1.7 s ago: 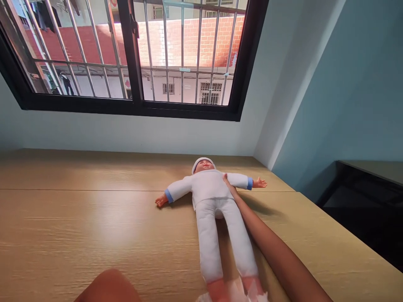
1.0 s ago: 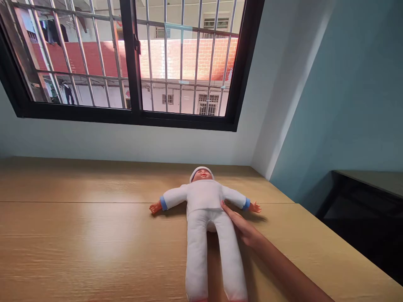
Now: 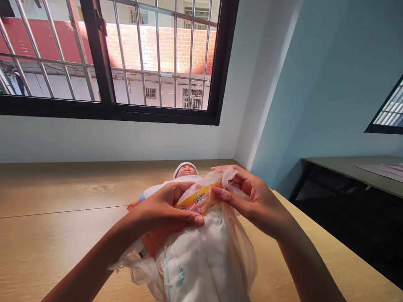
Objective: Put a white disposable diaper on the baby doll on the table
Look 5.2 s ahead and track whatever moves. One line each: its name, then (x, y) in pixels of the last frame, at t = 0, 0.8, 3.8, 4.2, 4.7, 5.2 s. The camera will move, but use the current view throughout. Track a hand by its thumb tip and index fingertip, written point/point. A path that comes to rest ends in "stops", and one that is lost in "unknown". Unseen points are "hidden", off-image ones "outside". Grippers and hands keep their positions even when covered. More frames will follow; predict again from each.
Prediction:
white disposable diaper: (198, 247) (200, 254) (208, 272) (207, 265) (206, 265) (202, 265)
left hand: (213, 221)/(213, 205) (208, 215)/(207, 191) (212, 230)/(212, 173) (214, 233)/(211, 164) (205, 240)/(224, 200) (202, 238)/(219, 214)
right hand: (218, 189)/(212, 174) (225, 271)/(208, 271) unknown

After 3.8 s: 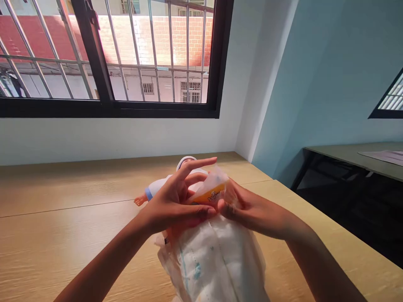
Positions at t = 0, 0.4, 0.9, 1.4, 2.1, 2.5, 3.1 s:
left hand: (216, 212)/(214, 162) (217, 215)/(213, 153) (210, 222)/(226, 187) (207, 221)/(222, 199) (218, 205)/(223, 189) (219, 210)/(222, 199) (218, 214)/(221, 202)

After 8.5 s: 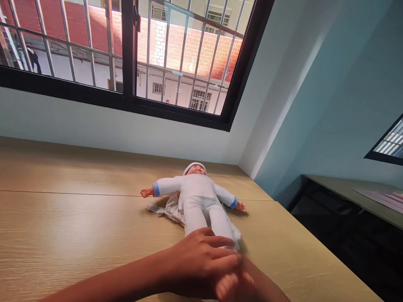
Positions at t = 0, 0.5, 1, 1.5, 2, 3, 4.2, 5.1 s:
left hand: (234, 287)/(240, 269) (234, 281)/(241, 262) outside/(239, 294) outside (233, 294)/(235, 285) (205, 198)/(201, 196) (198, 196)/(195, 196) (196, 195)/(195, 198)

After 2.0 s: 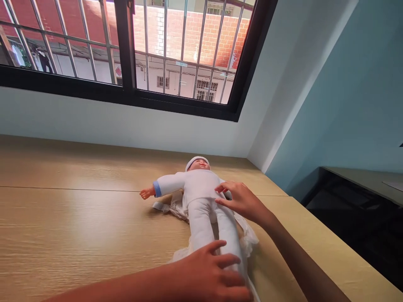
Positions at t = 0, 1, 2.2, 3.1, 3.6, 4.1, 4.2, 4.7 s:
left hand: outside/(245, 299) (209, 196)/(204, 194) (201, 194)/(198, 193) (199, 192)/(198, 195) unknown
right hand: (216, 199)/(216, 194) (227, 196)/(222, 194) (217, 208)/(217, 182) unknown

